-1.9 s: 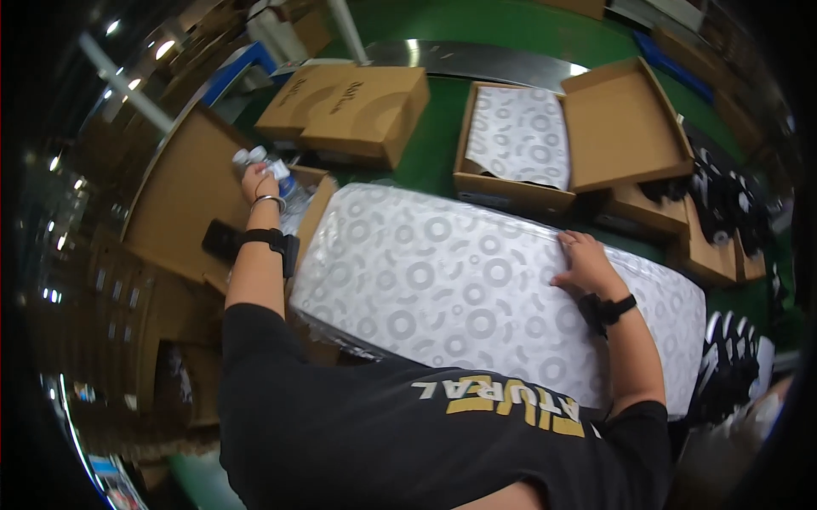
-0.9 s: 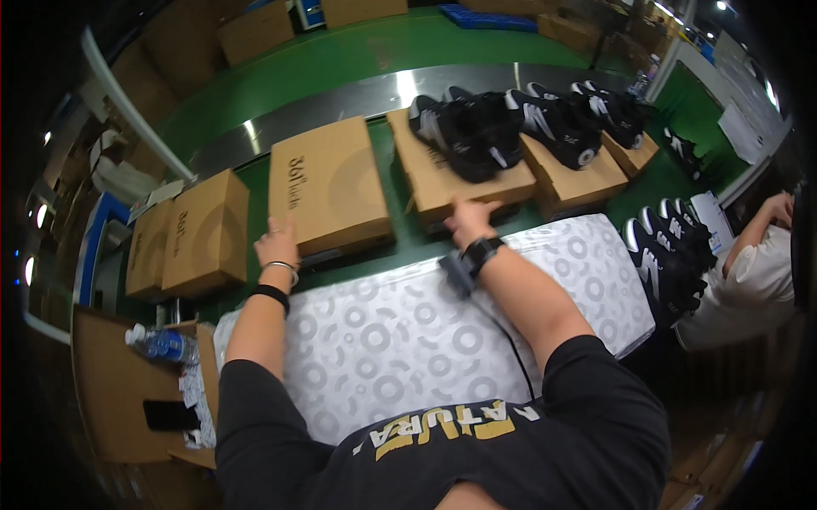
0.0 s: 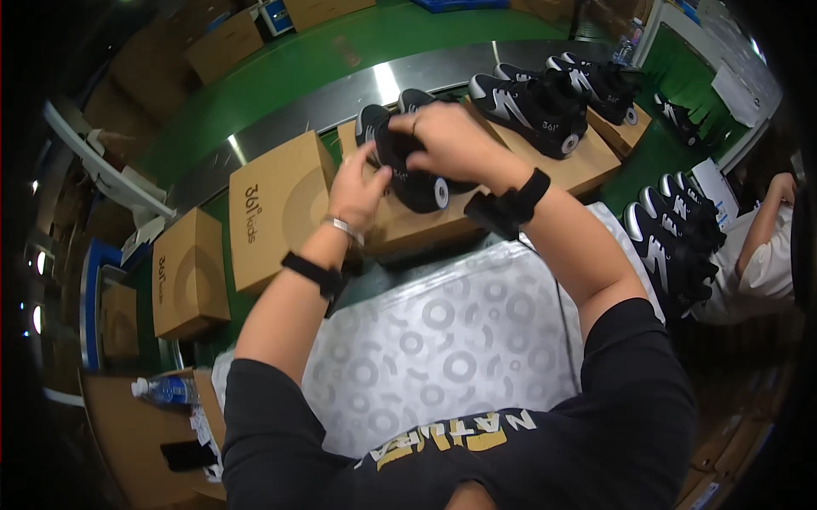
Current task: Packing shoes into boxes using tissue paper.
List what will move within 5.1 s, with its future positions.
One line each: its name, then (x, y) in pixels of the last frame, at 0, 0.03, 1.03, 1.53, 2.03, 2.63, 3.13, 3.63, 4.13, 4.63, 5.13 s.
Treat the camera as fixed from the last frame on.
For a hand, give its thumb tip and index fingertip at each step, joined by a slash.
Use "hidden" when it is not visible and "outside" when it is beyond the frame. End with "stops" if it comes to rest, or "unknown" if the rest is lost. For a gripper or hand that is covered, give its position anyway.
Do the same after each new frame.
brown 361 kids shoebox: (406, 210) (406, 210) (406, 210) (406, 210) (406, 210) (406, 210) (406, 210) (406, 210) (406, 210) (362, 174) (358, 197)
black and silver sneaker: (401, 159) (402, 159) (406, 358) hidden hidden hidden hidden hidden hidden hidden hidden
black and silver sneaker: (428, 108) (428, 108) (428, 108) (428, 108) (428, 108) (485, 357) (496, 369) (496, 369) hidden hidden hidden
white patterned tissue sheet: (440, 338) (440, 338) (377, 340) (417, 290) (457, 339) (439, 366) (425, 361) (435, 358) (461, 329) (429, 364) (429, 364)
left hand: (386, 164)/(377, 144) (387, 189)/(376, 164) (283, 425)/(258, 423) (439, 488)/(439, 462) (432, 379)/(430, 335) (427, 372)/(431, 331) (420, 373)/(420, 330) (425, 367)/(423, 324) (367, 303)/(376, 264) (312, 253)/(310, 250) (305, 254)/(339, 272)
right hand: (424, 146)/(411, 131) (420, 168)/(401, 152) (400, 305)/(394, 282) (420, 313)/(389, 266) (427, 163)/(471, 98) (495, 423)/(493, 414) (625, 315)/(631, 303) (628, 298)/(626, 290) (450, 427)/(446, 426) (477, 203)/(485, 164) (472, 169)/(469, 177)

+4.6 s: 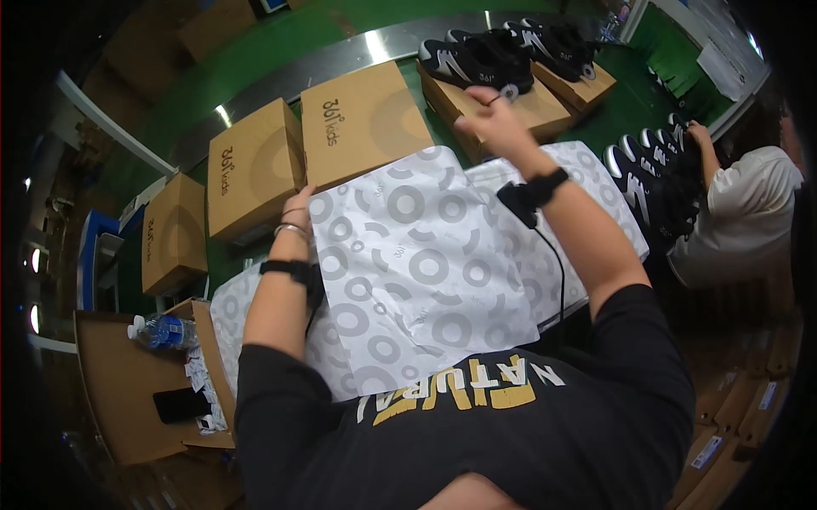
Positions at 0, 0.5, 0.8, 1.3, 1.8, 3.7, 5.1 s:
brown 361 kids shoebox: (363, 124) (360, 127) (349, 136) (349, 136) (349, 136) (337, 146) (339, 170)
black and silver sneaker: (498, 48) (498, 48) (498, 48) (498, 48) (498, 48) (498, 48) (461, 69)
white patterned tissue sheet: (419, 268) (419, 268) (423, 256) (354, 128) (338, 139) hidden hidden
left hand: (315, 189)/(313, 190) (312, 176)/(340, 198) (404, 297)/(363, 248) (305, 135)/(292, 118) (306, 178)/(292, 158) (308, 193)/(286, 177) (272, 121)/(281, 128)
right hand: (459, 122)/(466, 95) (458, 107)/(456, 119) (501, 217)/(500, 192) (405, 124)/(398, 125) (397, 165)/(395, 165) (422, 144)/(419, 127) (487, 85)/(489, 73)

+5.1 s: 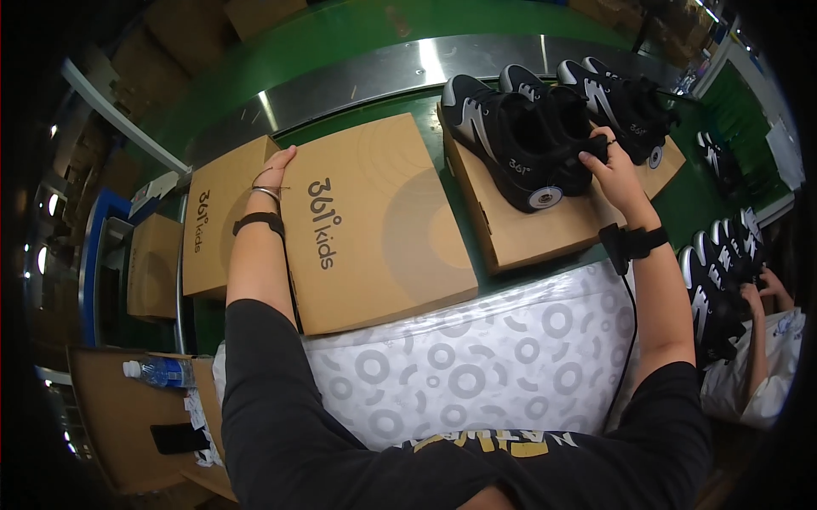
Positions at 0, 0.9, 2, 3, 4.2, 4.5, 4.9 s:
brown 361 kids shoebox: (373, 219) (378, 212) (267, 238) stops
black and silver sneaker: (502, 143) (502, 143) (442, 500) (394, 462) outside stops
black and silver sneaker: (555, 125) (525, 128) stops
white patterned tissue sheet: (460, 363) (460, 363) (460, 363) (460, 363) (377, 371) (341, 395) (330, 374)
left hand: (292, 143)/(305, 151) (383, 307)/(394, 236) (371, 384)/(329, 301) (293, 423)/(277, 411) (256, 431)/(256, 430) (272, 415)/(270, 413) (314, 450)/(312, 424)
right hand: (584, 157)/(589, 139) (593, 168)/(591, 143) (433, 322)/(438, 126) (436, 329)/(434, 298) (481, 317)/(480, 307) (294, 412)/(317, 379) (277, 421)/(311, 400)

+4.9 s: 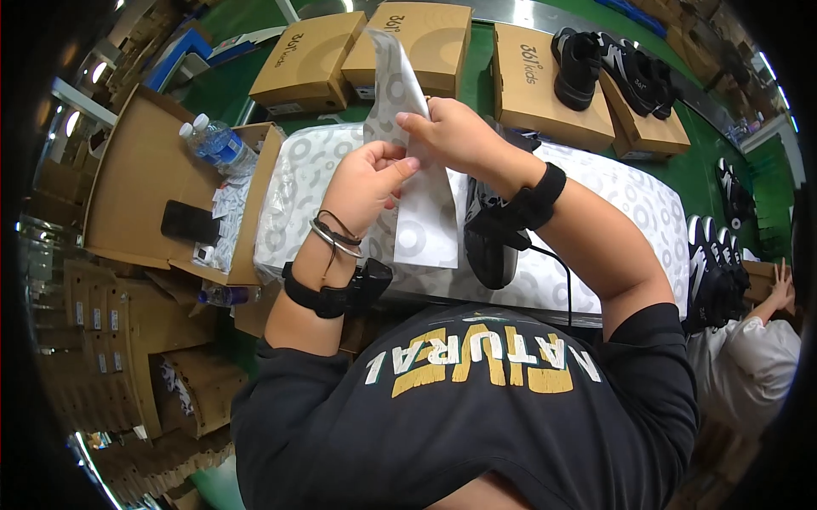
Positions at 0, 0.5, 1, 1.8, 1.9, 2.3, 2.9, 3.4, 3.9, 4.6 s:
brown 361 kids shoebox: (549, 89) (549, 89) (549, 89) (549, 89) (549, 89) (549, 89) (549, 89) (531, 81) (560, 68) (526, 57)
black and silver sneaker: (576, 68) (576, 68) (576, 68) (564, 69) (599, 93) (604, 189) (620, 213) (620, 213) hidden hidden
white patterned tissue sheet: (411, 166) (374, 156) (534, 227) (517, 185) (516, 192) (532, 171) (511, 212) (557, 195) (574, 202) (574, 202)
left hand: (415, 161)/(412, 155) (359, 153)/(359, 164) (480, 127)/(493, 94) (585, 262)/(598, 213) (586, 256)/(600, 202) (564, 323)/(566, 319) (500, 203)/(510, 171) (476, 84)/(455, 75) (518, 51)/(506, 61) (574, 158)/(574, 85)
right hand: (398, 121)/(421, 135) (403, 106)/(409, 119) (616, 222)/(612, 229) (581, 65)/(579, 61) (646, 103)/(632, 82) (575, 266)/(583, 249) (662, 283)/(664, 279) (607, 227)/(614, 218) (577, 109)/(605, 65) (630, 117)/(620, 125)

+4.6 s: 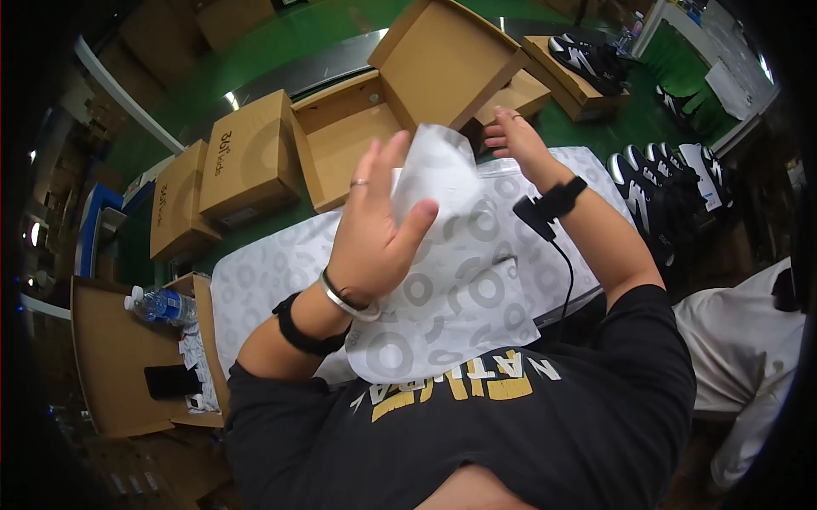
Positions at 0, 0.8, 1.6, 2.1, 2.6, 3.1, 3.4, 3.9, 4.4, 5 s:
brown 361 kids shoebox: (354, 140) (354, 140) (354, 140) (354, 140) (354, 140) (321, 137) (321, 138) (323, 137) (317, 138) (303, 138)
brown 361 kids shoebox: (517, 99) (517, 99) (517, 99) (517, 99) (517, 99) (517, 99) (517, 99) (452, 109) (434, 141) (434, 141)
black and silver sneaker: (464, 65) (464, 65) (464, 65) (464, 65) (464, 65) (464, 65) (464, 65) (464, 65) (406, 78) (424, 152)
white patterned tissue sheet: (447, 268) (431, 261) (334, 125) (316, 148) (316, 148) (316, 148) hidden hidden hidden hidden
small white desiccant packet: hidden hidden hidden hidden (149, 296) (279, 188) (296, 182) (309, 205) (325, 236) (349, 282)
left hand: (429, 212)/(396, 142) (397, 305)/(379, 255) (297, 159)/(284, 144) (152, 258)/(150, 251) (145, 263)/(142, 256) (271, 184)/(275, 177) (295, 185)/(296, 184) (314, 211)/(315, 210) (299, 196)/(298, 196) (288, 198)/(282, 180)
right hand: (490, 111)/(489, 120) (495, 174)/(503, 156) (360, 147)/(365, 119) (428, 245)/(416, 211) (433, 240)/(423, 207) (392, 175)/(382, 133) (427, 123)/(455, 107) (469, 132)/(507, 142) (413, 86)/(415, 68) (476, 107)/(465, 75)

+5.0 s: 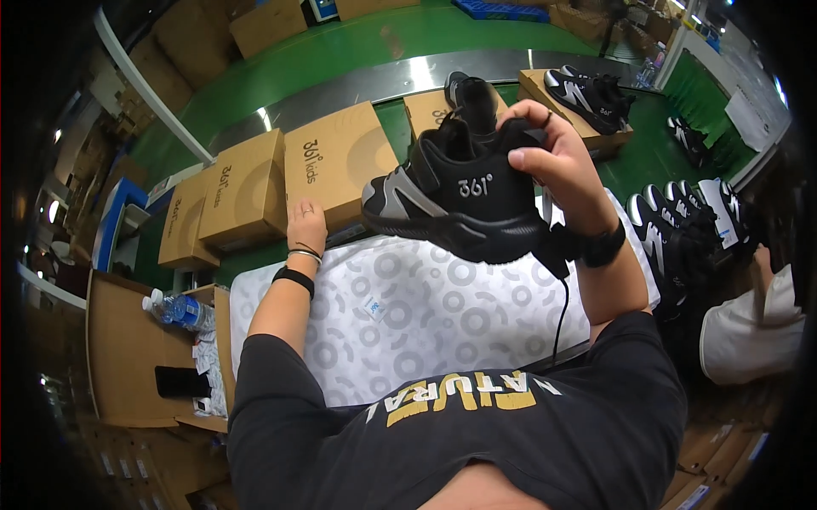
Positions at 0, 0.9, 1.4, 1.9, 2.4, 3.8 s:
brown 361 kids shoebox: (338, 159) (331, 188) stops
black and silver sneaker: (460, 198) (441, 278) (422, 295) hidden hidden hidden
white patterned tissue sheet: (440, 312) (440, 312) (390, 315) (424, 223) (479, 308) (472, 281)
left hand: (319, 216)/(314, 198) (417, 313)/(429, 288) (276, 356)/(252, 355) (483, 331)/(478, 265) (497, 292)/(511, 252) (501, 341)/(525, 305)
right hand: (511, 157)/(502, 123) (478, 201)/(468, 181) (419, 231)/(429, 222) (459, 184)/(444, 157) (534, 237)/(534, 189) (564, 305)/(564, 295)

